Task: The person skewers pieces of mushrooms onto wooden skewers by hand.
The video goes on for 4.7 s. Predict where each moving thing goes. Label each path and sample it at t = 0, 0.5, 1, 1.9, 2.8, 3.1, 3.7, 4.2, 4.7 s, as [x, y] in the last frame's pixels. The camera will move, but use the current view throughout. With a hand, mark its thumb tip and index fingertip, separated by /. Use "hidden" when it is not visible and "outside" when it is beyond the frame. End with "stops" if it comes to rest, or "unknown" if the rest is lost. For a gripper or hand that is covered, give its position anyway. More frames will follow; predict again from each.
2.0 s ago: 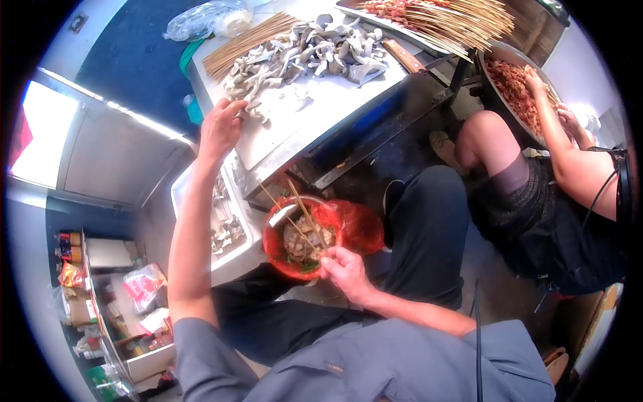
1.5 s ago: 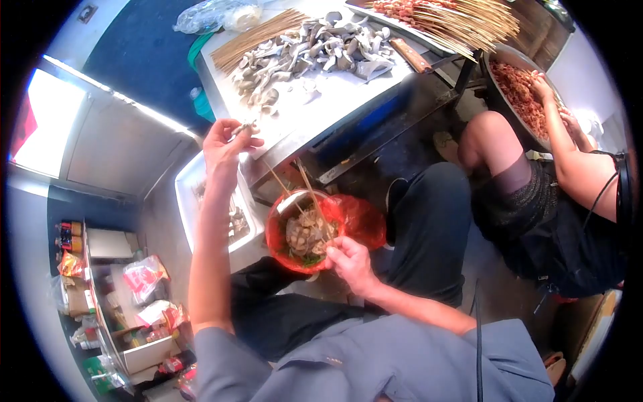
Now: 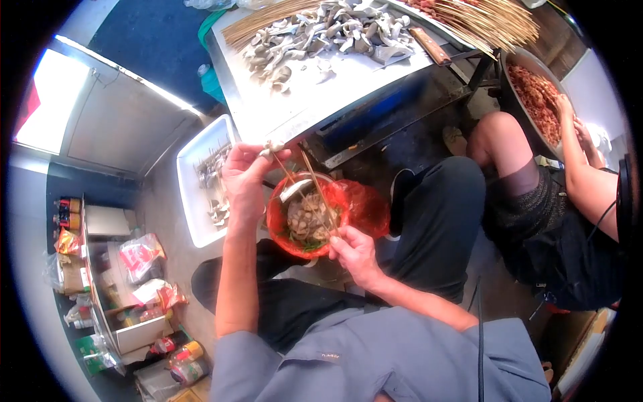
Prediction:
wooden skewer with mushroom pieces: [298, 189] [306, 183] [304, 182] [303, 180] [300, 186] [309, 177] stops
small bunch of wooden skewers: [320, 193] [326, 190] [324, 184] [327, 185] [323, 188] [331, 183] [326, 182] [329, 182] [331, 184]
oyster mushroom piece: [271, 150] [304, 178] [300, 176] hidden hidden hidden hidden hidden hidden
oyster mushroom piece: [280, 74] [280, 74] [283, 74] [275, 133] [276, 144] [307, 167] [296, 171] stops
oyster mushroom piece: hidden hidden hidden hidden hidden hidden [271, 64] [271, 68] [267, 123]
left hand: [268, 152]/[265, 149] [292, 179]/[296, 180] [275, 77]/[272, 71] [267, 135]/[267, 128] [267, 147]/[269, 144] [288, 168]/[297, 160] [273, 59]/[270, 57] [266, 68]/[263, 67] [266, 123]/[265, 115]

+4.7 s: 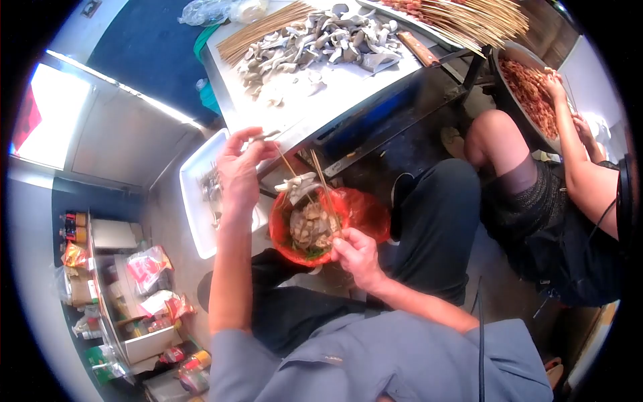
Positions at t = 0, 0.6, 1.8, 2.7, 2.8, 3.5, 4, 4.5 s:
wooden skewer with mushroom pieces: [301, 187] [293, 195] [300, 197] [294, 188] [293, 190] [291, 195] [291, 198] [297, 196]
oyster mushroom piece: [261, 138] [259, 151] [291, 184] [287, 182] [286, 183] [283, 188] [283, 190] hidden
oyster mushroom piece: hidden hidden hidden [252, 81] [248, 85] [260, 161] [260, 163] [287, 182]
left hand: [261, 138]/[260, 130] [250, 152]/[248, 151] [285, 189]/[281, 190] [244, 78]/[244, 73] [241, 81]/[242, 80] [249, 160]/[256, 151] [246, 161]/[253, 152] [278, 180]/[272, 157]

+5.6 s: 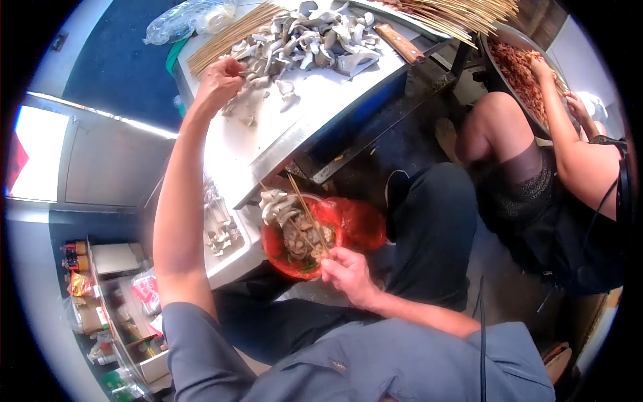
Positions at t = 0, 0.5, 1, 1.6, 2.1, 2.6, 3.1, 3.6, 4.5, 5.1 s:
wooden skewer with mushroom pieces: [282, 211] [281, 213] [278, 217] [275, 222] [277, 223] [277, 217] [274, 216] [275, 213] [275, 216] [276, 219]
oyster mushroom piece: [244, 73] [231, 171] [232, 193] [239, 194] [256, 209] [262, 201] stops
oyster mushroom piece: hidden hidden hidden hidden hidden hidden hidden [252, 57] [220, 146] [236, 184]
left hand: [242, 82]/[243, 73] [229, 170]/[228, 161] [233, 196]/[226, 189] [237, 198]/[231, 190] [249, 214]/[249, 214] [214, 157]/[220, 152] [243, 50]/[240, 48] [250, 58]/[245, 57] [224, 150]/[221, 142] [227, 189]/[225, 182]

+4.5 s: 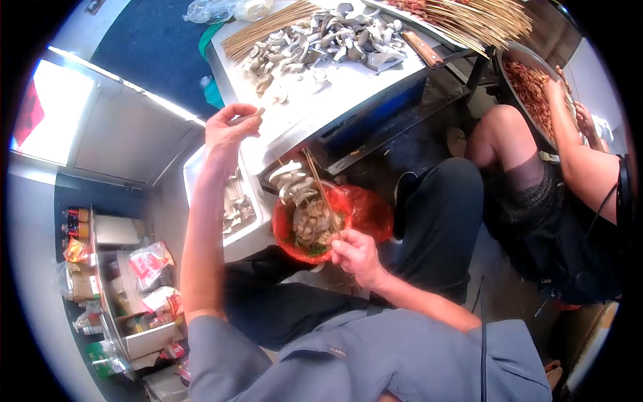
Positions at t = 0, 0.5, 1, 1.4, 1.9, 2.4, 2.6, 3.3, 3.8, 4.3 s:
wooden skewer with mushroom pieces: [296, 187] [296, 190] [296, 191] [296, 192] [304, 190] [290, 204] [279, 203] [244, 220] [257, 210] [252, 215]
small bunch of wooden skewers: [323, 193] [321, 194] [320, 196] [320, 197] [324, 190] [308, 208] [305, 208] [296, 223] stops
oyster mushroom piece: [255, 114] [266, 149] [266, 151] [276, 162] [284, 168] [274, 187] [262, 185] hidden hidden hidden
left hand: [259, 117]/[256, 110] [257, 152]/[256, 145] [258, 151]/[258, 148] [266, 159]/[262, 157] [281, 184]/[277, 177] [285, 204]/[281, 190] [269, 202]/[265, 188] [238, 212]/[230, 200] [254, 209]/[246, 197] [250, 210]/[244, 199]

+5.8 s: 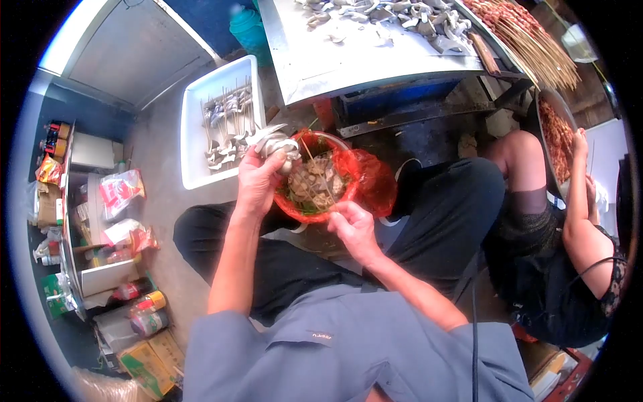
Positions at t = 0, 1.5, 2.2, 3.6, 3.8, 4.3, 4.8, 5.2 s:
wooden skewer with mushroom pieces: [281, 153] [303, 173] [313, 177] [199, 103] [218, 92] hidden hidden hidden
small bunch of wooden skewers: [318, 171] [323, 179] [325, 169] [305, 174] [308, 173] [305, 178] [301, 183] [300, 176]
left hand: [282, 151]/[279, 136] [282, 154]/[284, 152] [298, 159]/[298, 156] [194, 90]/[191, 85] [216, 85]/[214, 80] [244, 92]/[239, 93] [234, 75]/[232, 73] outside
right hand: [334, 214]/[331, 213] [335, 213]/[332, 212] [332, 209]/[328, 206] [319, 211]/[314, 218] [317, 208]/[315, 220] [313, 205]/[308, 212] [314, 209]/[312, 220] [315, 203]/[315, 219]

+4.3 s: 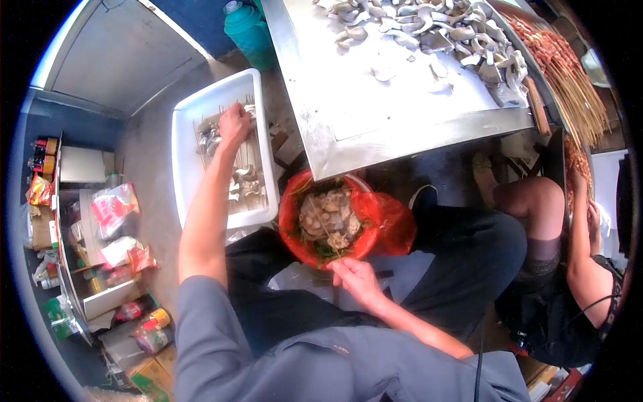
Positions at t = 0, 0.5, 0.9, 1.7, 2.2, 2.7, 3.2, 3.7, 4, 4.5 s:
small bunch of wooden skewers: [326, 237] [321, 241] [322, 239] [346, 223] [356, 230] hidden hidden hidden hidden hidden
large bunch of wooden skewers: hidden hidden hidden outside outside [397, 234] [381, 257] [307, 290] [264, 285] [260, 256]
left hand: [245, 114]/[239, 114] [233, 98]/[230, 95] outside outside [301, 5]/[301, 16] [375, 281]/[382, 281] [376, 304]/[379, 304] [341, 288]/[348, 296] [214, 243]/[238, 286] [262, 246]/[272, 280]
right hand: [335, 265]/[328, 268] [337, 271]/[333, 279] [340, 271]/[339, 284] [360, 259]/[355, 274] [363, 271]/[350, 278] [402, 257]/[379, 252] [390, 267]/[367, 266] [317, 312]/[314, 321] [328, 303]/[323, 313] [320, 287]/[313, 299]

